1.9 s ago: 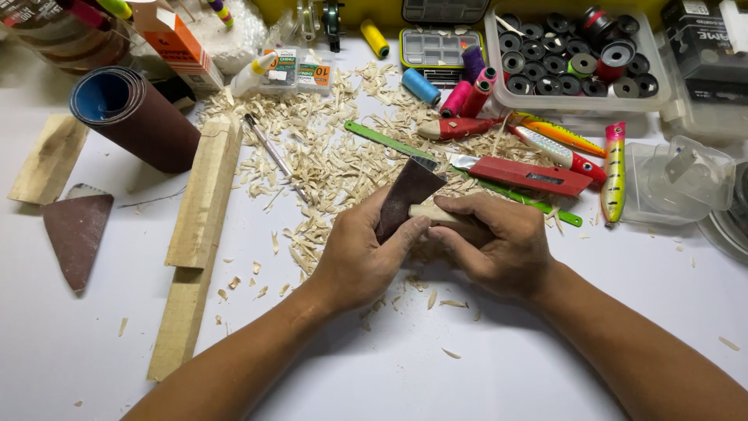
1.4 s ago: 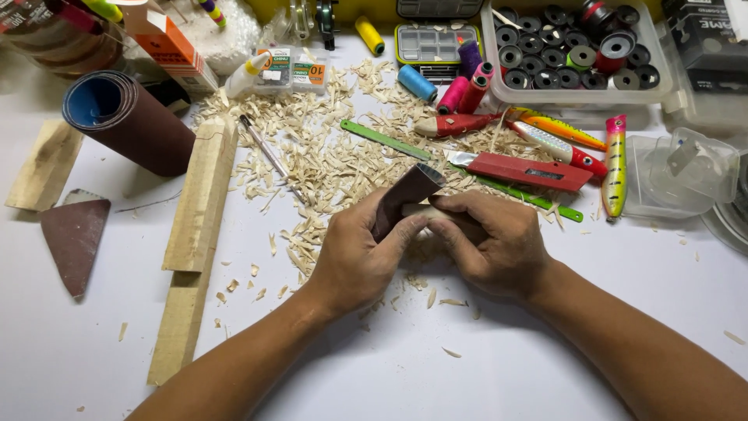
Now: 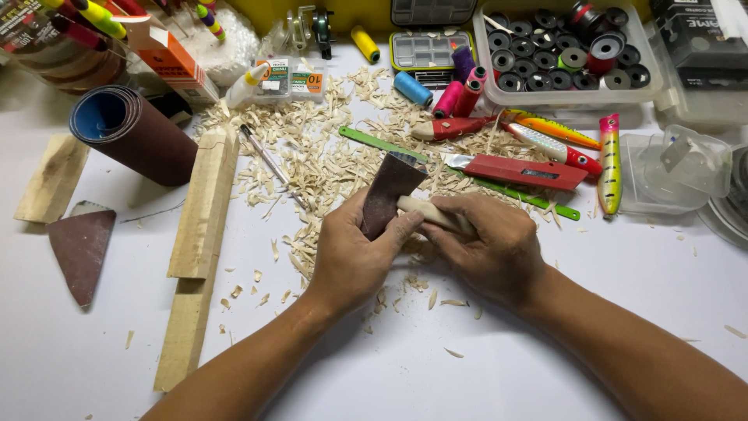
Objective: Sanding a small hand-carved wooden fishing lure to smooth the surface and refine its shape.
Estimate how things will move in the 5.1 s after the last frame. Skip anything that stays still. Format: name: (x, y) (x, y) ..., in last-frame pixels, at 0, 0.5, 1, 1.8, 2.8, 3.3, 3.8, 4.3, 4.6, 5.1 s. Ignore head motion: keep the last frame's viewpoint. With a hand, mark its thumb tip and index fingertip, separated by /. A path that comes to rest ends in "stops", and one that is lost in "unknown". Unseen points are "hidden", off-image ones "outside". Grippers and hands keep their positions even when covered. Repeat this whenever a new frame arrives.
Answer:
folded dark brown sandpaper: (388, 193) (402, 208) (398, 198) (404, 204) (393, 209) (403, 209) (398, 205) (395, 208) (408, 204) (398, 211)
left hand: (415, 209)/(405, 220) (433, 219)/(424, 222) (427, 222)/(407, 232) (432, 228)/(414, 237) (426, 222)/(408, 221) (436, 220)/(420, 231) (432, 227)/(410, 239) (427, 218)/(414, 234) (436, 218)/(428, 224) (427, 223)/(420, 230)
right hand: (423, 221)/(432, 201) (433, 236)/(441, 234) (428, 234)/(430, 231) (429, 237)/(434, 233) (425, 232)/(421, 223) (431, 236)/(435, 234) (426, 236)/(431, 233) (426, 231)/(425, 228) (432, 237)/(434, 233) (429, 233)/(426, 228)

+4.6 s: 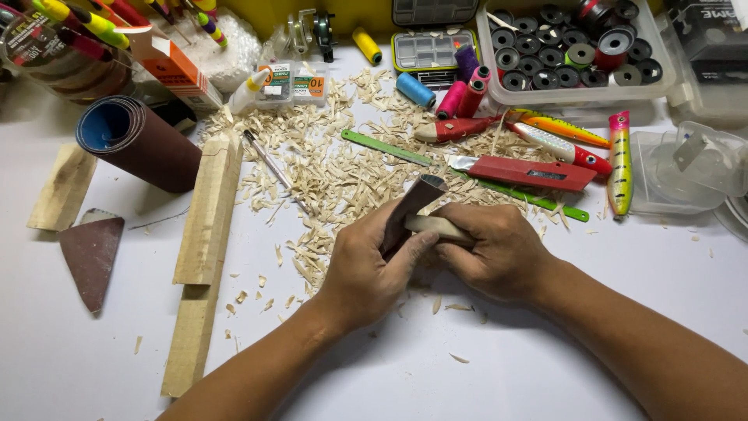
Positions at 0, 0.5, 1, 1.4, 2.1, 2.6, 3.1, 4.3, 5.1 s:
folded dark brown sandpaper: (408, 209) (398, 215) (409, 222) (403, 219) (403, 227) (407, 227) (404, 223) (394, 213) (387, 193)
pale carved wooden lure: (443, 230) (444, 228) (442, 232) (441, 229) (441, 235) (444, 237) (442, 234) (438, 229) (425, 228)
left hand: (436, 223)/(428, 229) (428, 228)/(420, 235) (439, 230)/(432, 202) (424, 235)/(415, 203) (430, 237)/(416, 208) (435, 246)/(433, 214) (441, 234)/(431, 202) (430, 227)/(417, 224) (388, 202)/(409, 238)
right hand: (434, 241)/(437, 236) (431, 236)/(428, 231) (430, 242)/(438, 241) (427, 233)/(423, 227) (426, 240)/(432, 244) (427, 240)/(449, 251) (429, 243)/(441, 247) (428, 234)/(428, 237) (413, 242)/(406, 205)

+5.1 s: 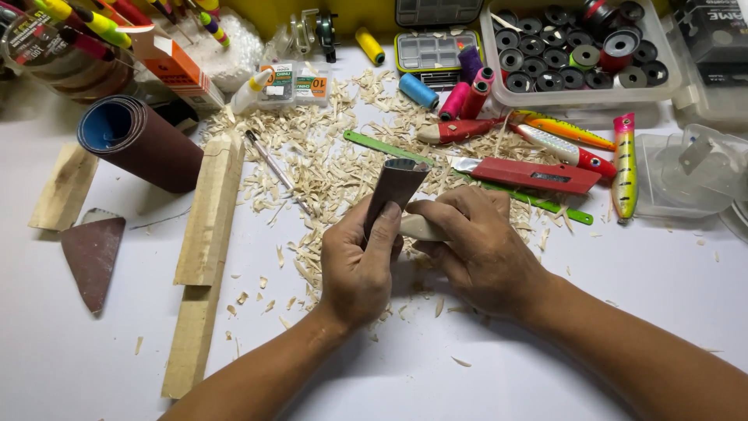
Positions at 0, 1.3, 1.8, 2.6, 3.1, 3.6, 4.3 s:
folded dark brown sandpaper: (390, 194) (403, 199) (391, 200) (406, 204) (396, 194) (408, 196) (409, 199)
pale carved wooden lure: (428, 229) (432, 220) (432, 215) (422, 223) (415, 228) (415, 223) (413, 237)
left hand: (391, 203)/(412, 240) (417, 209)/(417, 220) (423, 203)/(405, 238) (433, 216)/(417, 232) (429, 226)/(414, 197) (429, 226)/(405, 184) (432, 232)/(410, 178)
right hand: (415, 243)/(409, 207) (430, 233)/(420, 207) (438, 230)/(426, 202) (428, 228)/(420, 215) (427, 234)/(414, 216) (432, 234)/(418, 215) (429, 242)/(415, 226)

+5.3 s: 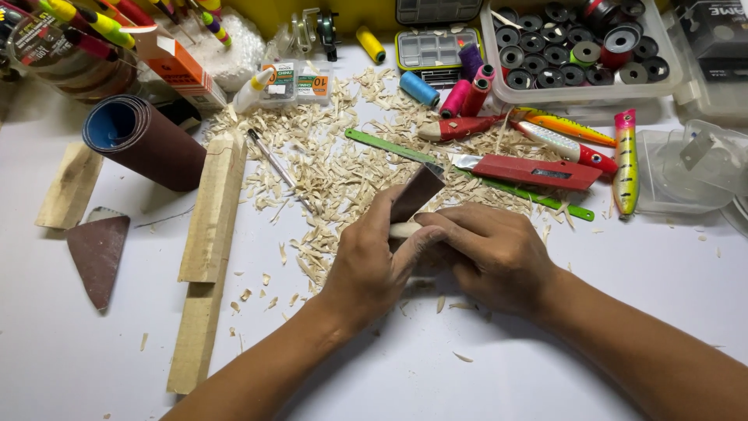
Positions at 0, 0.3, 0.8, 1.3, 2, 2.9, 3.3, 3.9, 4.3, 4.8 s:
folded dark brown sandpaper: (413, 198) (406, 194) (415, 198) (411, 205) (405, 185) (406, 183) (414, 188) (404, 190) (403, 196) (414, 196)
pale carved wooden lure: (410, 230) (415, 221) (409, 239) (404, 234) (413, 223) (415, 220) (420, 210) (416, 221) (423, 211) (416, 225)
left hand: (439, 228)/(411, 188) (434, 227)/(403, 206) (444, 234)/(416, 192) (434, 226)/(402, 219) (418, 224)/(409, 176) (420, 217)/(409, 173) (435, 218)/(418, 198) (423, 225)/(405, 177) (437, 222)/(407, 217) (430, 227)/(420, 196)
right hand: (431, 229)/(414, 216) (431, 229)/(418, 217) (425, 239)/(409, 226) (432, 245)/(420, 240) (433, 232)/(417, 213) (431, 226)/(416, 210) (434, 219)/(421, 202) (436, 230)/(417, 210) (444, 224)/(425, 206) (437, 231)/(419, 215)

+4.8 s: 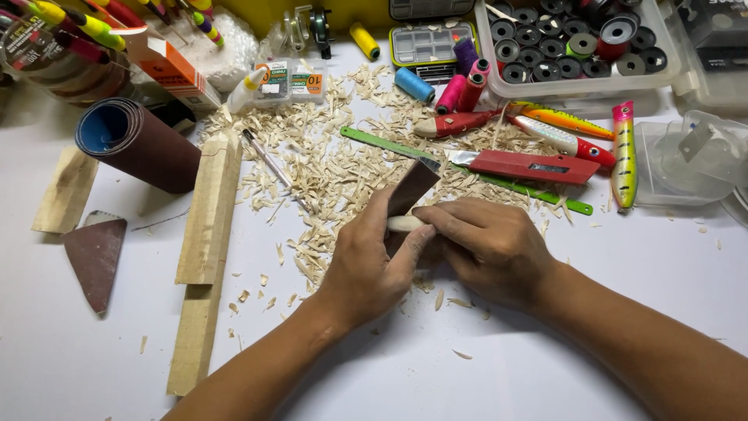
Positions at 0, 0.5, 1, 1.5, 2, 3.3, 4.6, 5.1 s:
pale carved wooden lure: (411, 223) (418, 206) (413, 219) (415, 211) (417, 213) (414, 217) (457, 183) (440, 203)
left hand: (426, 225)/(415, 194) (426, 214)/(400, 232) (424, 226)/(408, 202) (430, 220)/(404, 226) (426, 224)/(405, 215) (428, 226)/(407, 219) (403, 205)/(403, 196) (426, 217)/(422, 189)
right hand: (433, 229)/(414, 213) (434, 218)/(419, 203) (431, 226)/(414, 211) (433, 225)/(419, 208) (435, 222)/(417, 206) (432, 227)/(415, 211) (459, 186)/(452, 152) (438, 215)/(440, 177)

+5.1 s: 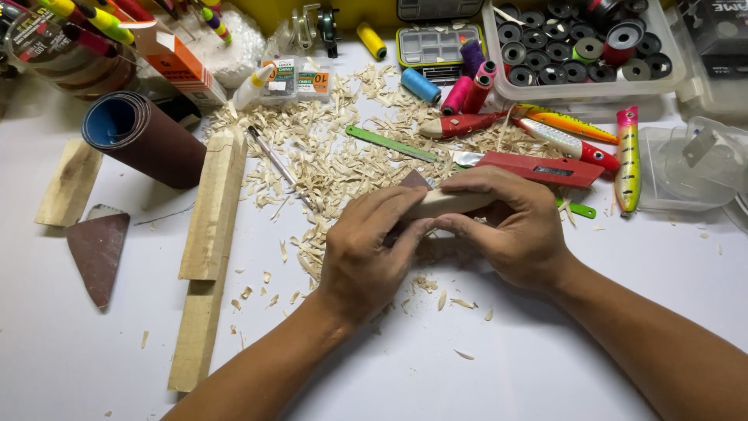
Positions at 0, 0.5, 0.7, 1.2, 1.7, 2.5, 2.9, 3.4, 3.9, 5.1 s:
folded dark brown sandpaper: (413, 185) (415, 183) (410, 183) (415, 206) (410, 192) (414, 204) (424, 206) (425, 206) (422, 203) (412, 192)
pale carved wooden lure: (444, 203) (442, 202) (438, 198) (408, 193) (411, 214) (407, 199) (411, 193) (411, 194) (408, 200) (408, 209)
left hand: (430, 218)/(426, 189) (433, 215)/(423, 187) (432, 213)/(425, 179) (395, 198)/(394, 187) (403, 208)/(391, 219) (410, 208)/(393, 197) (411, 215)/(395, 200) (405, 212)/(391, 196) (399, 211)/(393, 199) (376, 196)/(383, 179)
right hand: (442, 215)/(444, 178) (447, 213)/(446, 186) (485, 178)/(450, 176) (447, 200)/(470, 159) (435, 224)/(435, 183) (449, 209)/(471, 243) (442, 213)/(439, 199) (435, 214)/(466, 238) (451, 216)/(449, 187) (441, 227)/(456, 193)

